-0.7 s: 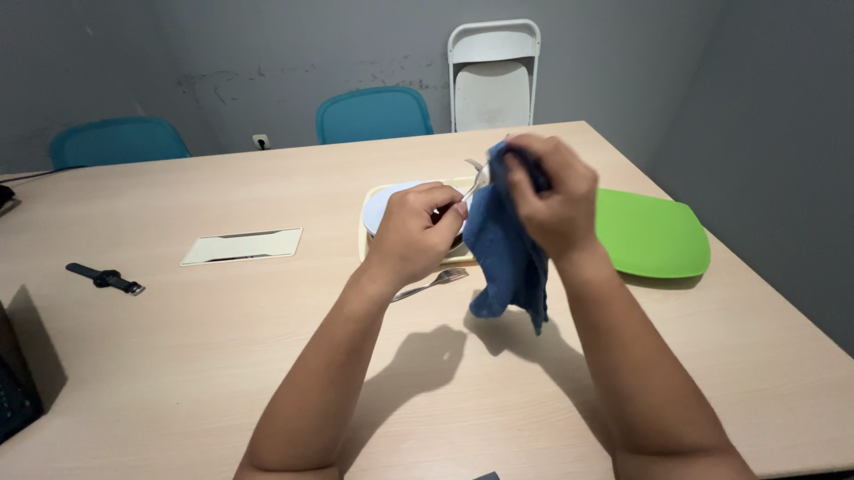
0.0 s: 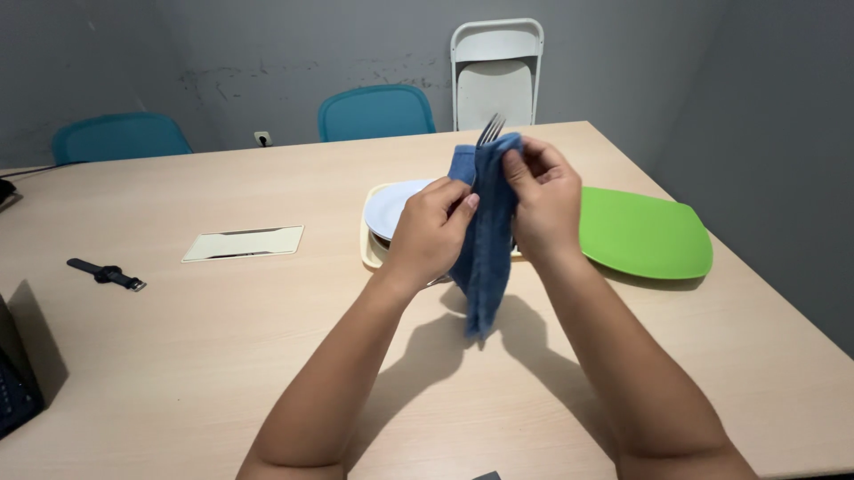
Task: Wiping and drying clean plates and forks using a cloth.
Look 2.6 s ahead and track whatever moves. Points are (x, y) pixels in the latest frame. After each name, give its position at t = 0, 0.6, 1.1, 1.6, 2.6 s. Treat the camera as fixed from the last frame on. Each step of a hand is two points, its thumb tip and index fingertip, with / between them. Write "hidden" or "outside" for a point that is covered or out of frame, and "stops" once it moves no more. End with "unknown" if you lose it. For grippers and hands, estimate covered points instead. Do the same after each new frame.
blue cloth: (486, 233) (489, 249) (489, 278) (494, 318) (494, 318)
metal fork: (478, 163) (489, 205) (448, 208) (415, 215) (422, 291)
left hand: (473, 197)/(474, 209) (465, 192)/(458, 199) (419, 159)/(421, 162) (404, 167)/(407, 171) (437, 274)/(443, 261)
right hand: (506, 149)/(510, 139) (486, 171)/(492, 162) (453, 237)/(447, 214) (634, 326)/(552, 315) (528, 189)/(527, 174)

